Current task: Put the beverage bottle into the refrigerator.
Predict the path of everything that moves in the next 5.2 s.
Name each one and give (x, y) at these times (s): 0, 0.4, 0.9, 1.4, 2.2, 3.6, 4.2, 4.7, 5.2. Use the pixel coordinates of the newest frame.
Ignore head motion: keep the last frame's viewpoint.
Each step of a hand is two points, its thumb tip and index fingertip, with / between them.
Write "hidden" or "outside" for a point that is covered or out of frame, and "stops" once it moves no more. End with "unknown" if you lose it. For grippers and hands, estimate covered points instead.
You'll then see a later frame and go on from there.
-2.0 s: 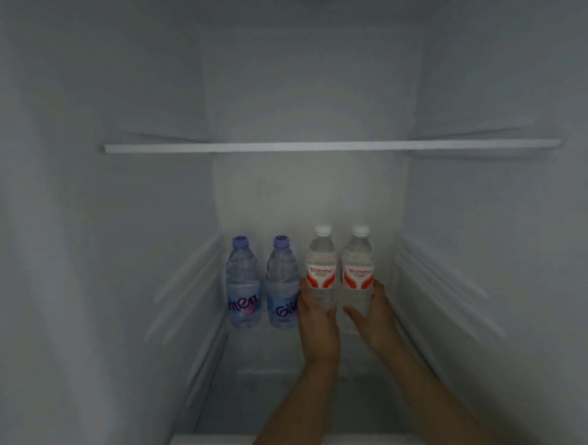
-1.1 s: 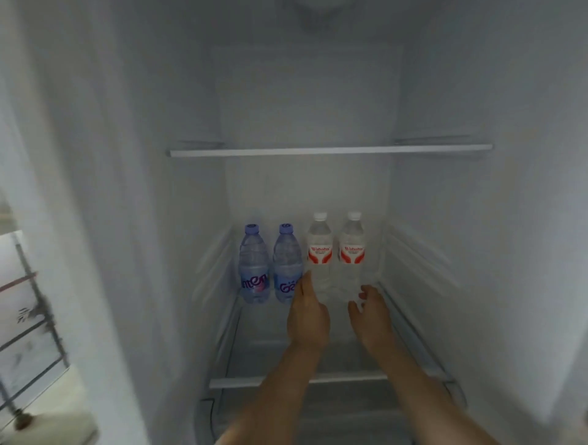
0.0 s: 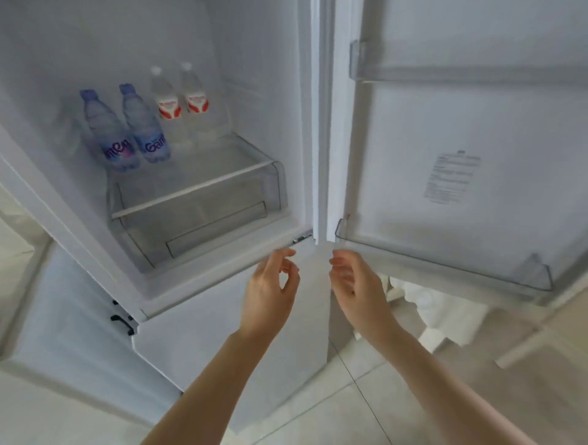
clear water bottle with red and white label: hidden hidden hidden (486, 209) (486, 209) (486, 209) (486, 210) (507, 206) (507, 207)
left hand: (292, 268)/(293, 254) (495, 393)/(496, 380) outside outside outside (493, 224)/(471, 209) (491, 221)/(472, 211) (507, 214)/(491, 206) (519, 214)/(490, 208)
right hand: (332, 274)/(332, 255) (537, 397)/(525, 370) outside outside outside (538, 203)/(539, 196) (529, 215)/(533, 194) (527, 207)/(536, 190) (537, 202)/(540, 192)

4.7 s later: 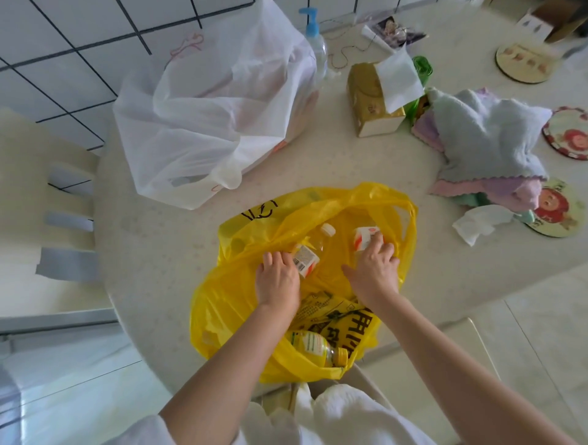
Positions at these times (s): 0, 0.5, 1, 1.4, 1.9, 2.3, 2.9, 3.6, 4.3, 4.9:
clear water bottle with red and white label: (301, 263) (297, 267) (293, 299) (257, 370) outside outside outside outside outside outside
clear water bottle with red and white label: (367, 248) (370, 256) (368, 302) (340, 366) outside outside outside outside outside outside
left hand: (297, 278)/(283, 252) (308, 286)/(283, 252) (313, 322)/(298, 284) (280, 388)/(279, 352) outside outside outside outside outside outside
right hand: (344, 264)/(384, 230) (356, 267)/(388, 236) (349, 320)/(357, 298) (320, 406)/(330, 354) outside outside outside outside outside outside

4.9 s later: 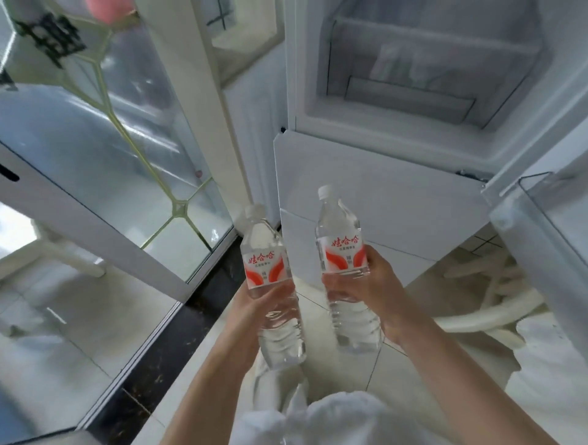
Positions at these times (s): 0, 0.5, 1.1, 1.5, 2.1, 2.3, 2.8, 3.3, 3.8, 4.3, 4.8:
clear water bottle with red and white label: (271, 286) (272, 108) outside outside outside outside outside outside outside stops
clear water bottle with red and white label: (347, 270) (340, 115) outside outside outside outside outside outside outside stops
left hand: (299, 291)/(291, 279) (297, 146)/(296, 144) (387, 9)/outside outside outside outside outside outside outside outside (374, 90)/(386, 80)
right hand: (320, 280)/(334, 252) (324, 143)/(346, 130) (413, 0)/outside outside outside outside outside outside outside outside (396, 104)/(413, 85)

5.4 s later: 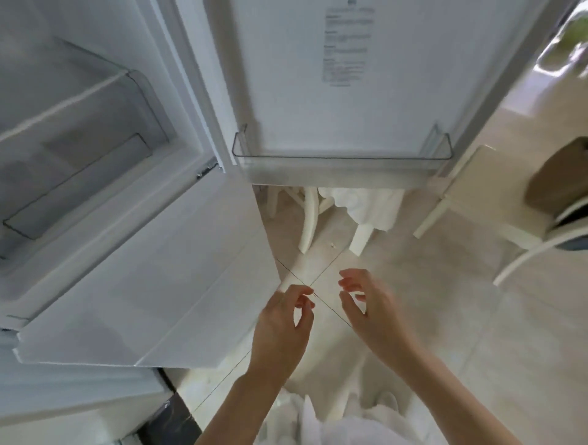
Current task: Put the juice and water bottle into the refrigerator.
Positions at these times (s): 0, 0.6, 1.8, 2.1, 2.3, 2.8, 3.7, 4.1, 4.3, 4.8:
yellow-label juice bottle: hidden hidden (446, 109) (446, 109) (446, 109) (446, 109) (431, 115) (409, 103) stops
left hand: (307, 304)/(314, 294) (500, 312)/(506, 308) (489, 149)/(484, 148) (481, 120)/(473, 120) (475, 106)/(468, 108) (452, 100)/(442, 97) (434, 116)/(418, 111) (418, 101)/(396, 101) (417, 101)/(395, 100) (419, 108)/(402, 93)
right hand: (342, 293)/(337, 273) (561, 328)/(551, 312) (527, 128)/(519, 122) (523, 102)/(513, 100) (507, 93)/(497, 91) (449, 73)/(440, 72) (408, 79)/(395, 81) (390, 72)/(380, 72) (386, 75)/(379, 80) (397, 75)/(386, 74)

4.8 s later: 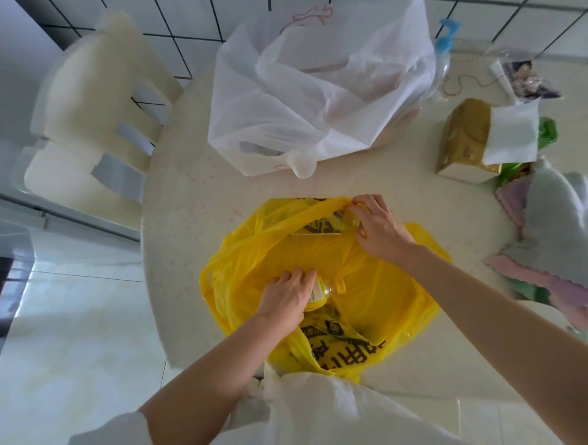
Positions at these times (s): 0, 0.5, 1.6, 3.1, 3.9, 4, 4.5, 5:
yellow-label juice bottle: (310, 294) (310, 291) (260, 265) (226, 327) outside outside outside outside
blue-capped water bottle with white label: (322, 225) (326, 232) (288, 234) (316, 389) outside outside outside outside
yellow plastic bag: (323, 284) (326, 288) (305, 280) stops
left hand: (304, 308)/(315, 265) (314, 305)/(318, 257) (280, 279)/(250, 236) (242, 355)/(211, 291) outside outside outside outside
right hand: (360, 228)/(350, 209) (358, 240)/(360, 228) (278, 229)/(297, 213) (283, 402)/(316, 361) outside outside outside outside

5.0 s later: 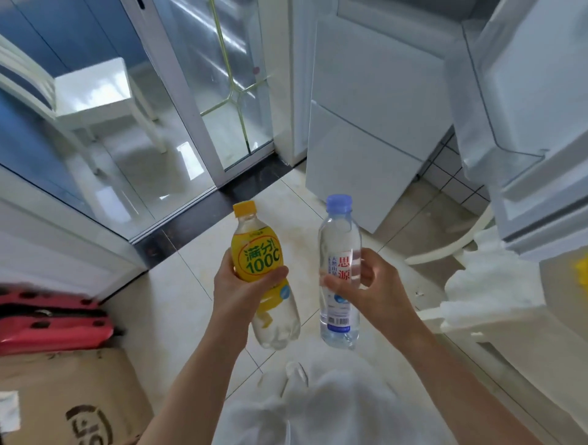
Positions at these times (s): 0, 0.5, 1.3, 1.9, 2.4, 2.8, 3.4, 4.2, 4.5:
yellow-label juice bottle: (264, 275) (292, 114) outside outside outside outside outside outside outside
blue-capped water bottle with white label: (339, 273) (352, 105) outside outside outside outside outside outside outside
left hand: (287, 272)/(262, 248) (310, 128)/(292, 108) outside outside outside outside outside outside outside
right hand: (324, 278)/(338, 257) (336, 119)/(354, 108) outside outside outside outside outside outside outside

